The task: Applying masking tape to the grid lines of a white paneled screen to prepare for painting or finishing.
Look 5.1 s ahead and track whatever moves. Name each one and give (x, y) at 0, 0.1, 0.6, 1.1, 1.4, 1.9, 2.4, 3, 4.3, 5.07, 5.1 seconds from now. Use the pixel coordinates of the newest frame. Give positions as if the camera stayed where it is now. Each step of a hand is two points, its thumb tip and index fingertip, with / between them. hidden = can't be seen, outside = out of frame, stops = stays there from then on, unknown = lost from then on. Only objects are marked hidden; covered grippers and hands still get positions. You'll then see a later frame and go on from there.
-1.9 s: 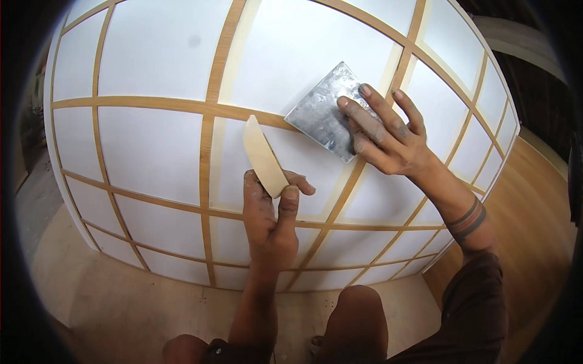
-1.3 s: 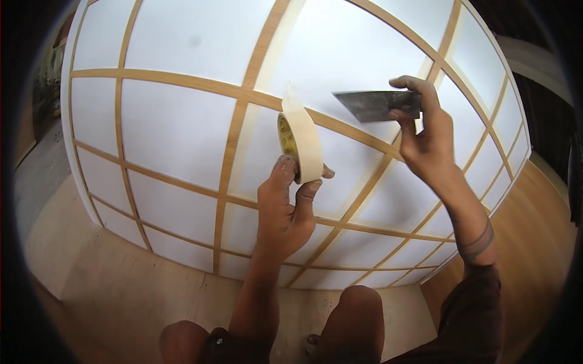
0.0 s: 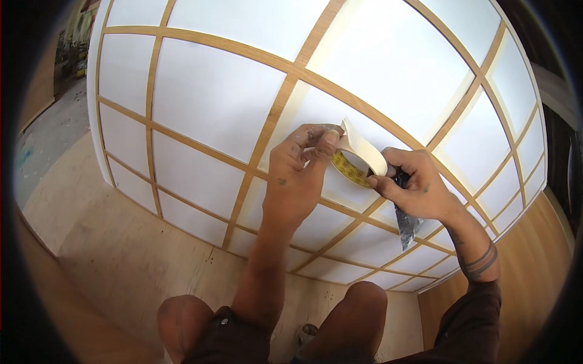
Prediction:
roll of cream masking tape: (358, 160) (355, 160) (353, 168) (332, 192) (342, 200) (342, 205) (343, 205) (349, 194) (361, 96) (380, 104) (382, 105)
flat metal scraper blade: (407, 211) (405, 214) (399, 218) (402, 219) (399, 213) (399, 214) (385, 217) (389, 216) (403, 172) (413, 174) (413, 173)
left hand: (339, 131)/(340, 130) (337, 130)/(339, 130) (336, 132)/(339, 138) (339, 142)/(341, 146) (352, 149)/(350, 155) (355, 158)/(351, 163) (337, 157)/(334, 157) (345, 156)/(341, 149) (319, 71)/(311, 66) (323, 67)/(314, 63) (330, 68)/(320, 62)
right hand: (373, 180)/(370, 173) (370, 182)/(369, 175) (362, 192)/(372, 189) (358, 187)/(369, 189) (360, 161)/(361, 162) (363, 161)/(369, 172) (358, 168)/(365, 175) (365, 166)/(372, 164) (357, 112)/(378, 101) (370, 120)/(391, 116) (373, 122)/(393, 117)

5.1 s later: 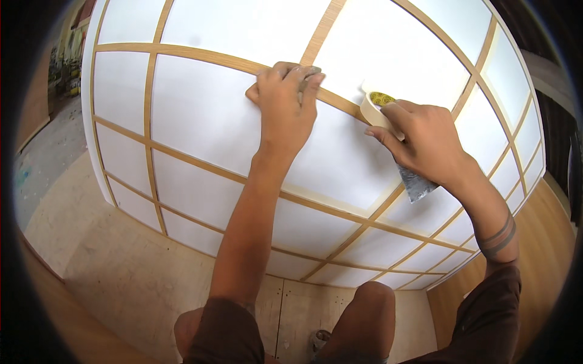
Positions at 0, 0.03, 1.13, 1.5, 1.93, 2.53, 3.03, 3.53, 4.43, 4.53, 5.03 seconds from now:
roll of cream masking tape: (382, 112) (383, 112) (378, 112) (365, 105) (369, 104) (376, 108) (365, 105) (364, 102) (354, 89) (356, 88) (353, 95)
flat metal scraper blade: (417, 178) (418, 177) (418, 182) (409, 173) (410, 172) (416, 173) (409, 172) (408, 169) (417, 144) (417, 143) (417, 150)
left hand: (322, 78)/(312, 73) (329, 78)/(319, 72) (338, 77)/(333, 75) (323, 76)/(318, 71) (316, 77)/(306, 71) (345, 83)/(342, 77) (312, 69)/(310, 67) (326, 79)/(318, 74) (312, 78)/(295, 78) (312, 78)/(295, 78) (313, 77)/(293, 62)
right hand: (373, 128)/(393, 123) (375, 130)/(394, 123) (377, 132)/(389, 117) (362, 121)/(372, 108) (359, 117)/(377, 111) (367, 124)/(380, 110) (356, 118)/(373, 112) (356, 119)/(368, 108) (346, 100)/(366, 97) (350, 102)/(375, 108) (346, 109)/(373, 105)

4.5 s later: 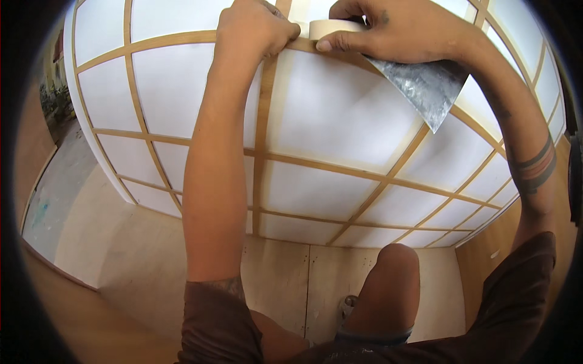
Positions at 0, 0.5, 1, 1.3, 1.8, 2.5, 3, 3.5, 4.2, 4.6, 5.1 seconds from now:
roll of cream masking tape: (337, 31) (339, 41) (348, 58) (345, 59) (350, 73) (361, 61) (418, 81) (423, 92) (447, 94) (447, 95) hidden
flat metal scraper blade: (424, 86) (426, 95) (410, 127) (400, 123) (418, 130) (416, 114) (445, 143) (479, 154) (458, 153) (447, 154) (446, 152)
left hand: (293, 33)/(276, 37) (295, 32)/(269, 22) (291, 39)/(279, 14) (293, 46)/(276, 25) (290, 48)/(270, 31) (290, 45)/(266, 41) (291, 42)/(268, 41) (285, 44)/(264, 45) (287, 42)/(264, 43) (286, 41)/(265, 43) (298, 31)/(268, 38)
right hand: (331, 47)/(367, 51) (332, 57)/(366, 49) (348, 96)/(366, 75) (342, 90)/(370, 70) (368, 103)/(379, 81) (371, 90)/(390, 74) (404, 100)/(431, 98) (438, 126)/(451, 112) (434, 87)/(458, 112) (430, 87)/(455, 114) (428, 83)/(454, 104)

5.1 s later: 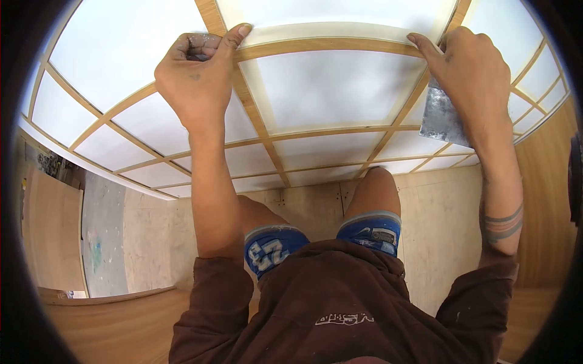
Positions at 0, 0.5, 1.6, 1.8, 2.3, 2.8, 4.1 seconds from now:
left hand: (247, 27)/(220, 47) (254, 33)/(219, 47) (251, 33)/(222, 47) (249, 33)/(221, 46) (250, 33)/(221, 48) (252, 32)/(220, 48) (299, 53)/(301, 35)

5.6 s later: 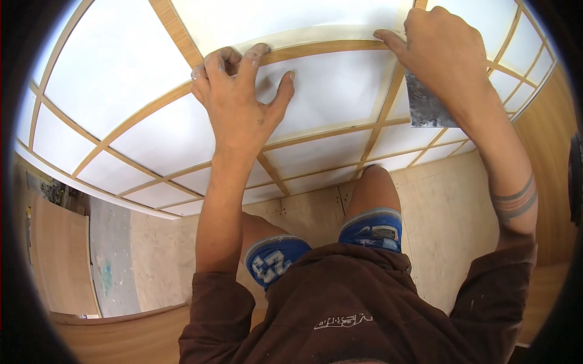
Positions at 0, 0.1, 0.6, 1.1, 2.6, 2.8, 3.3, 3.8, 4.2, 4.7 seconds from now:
flat metal scraper blade: (428, 104) (432, 109) (436, 114) (432, 107) (419, 104) (420, 103) (417, 105) (431, 107) (425, 103) (420, 106)
left hand: (286, 75)/(269, 49) (288, 77)/(272, 49) (305, 84)/(297, 49) (302, 82)/(290, 47) (376, 75)/(355, 34) (379, 74)/(360, 34) (361, 69)/(342, 35) (323, 69)/(299, 38) stops
right hand: (395, 40)/(432, 49) (392, 37)/(433, 47) (387, 35)/(438, 46) (390, 35)/(431, 43) (390, 40)/(417, 47) (391, 39)/(415, 44) (407, 48)/(409, 46) (396, 45)/(431, 54) (400, 43)/(424, 47) (415, 53)/(417, 50)

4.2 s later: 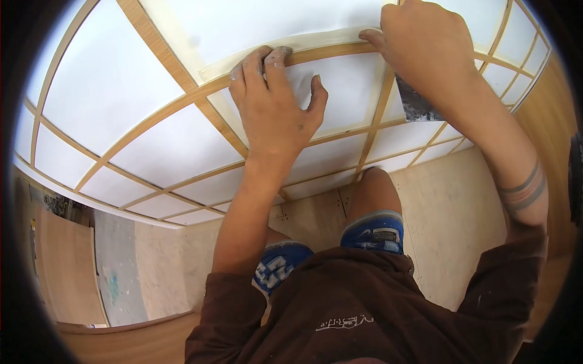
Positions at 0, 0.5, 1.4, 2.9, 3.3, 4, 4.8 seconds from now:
left hand: (310, 77)/(284, 48) (313, 76)/(287, 49) (358, 74)/(334, 42) (332, 74)/(310, 45) (333, 73)/(304, 43) (308, 75)/(279, 50) (311, 80)/(292, 47)
right hand: (387, 44)/(413, 46) (403, 53)/(405, 50) (391, 49)/(405, 45) (396, 47)/(402, 44) (405, 61)/(406, 53) (388, 45)/(406, 50) (404, 53)/(408, 51)

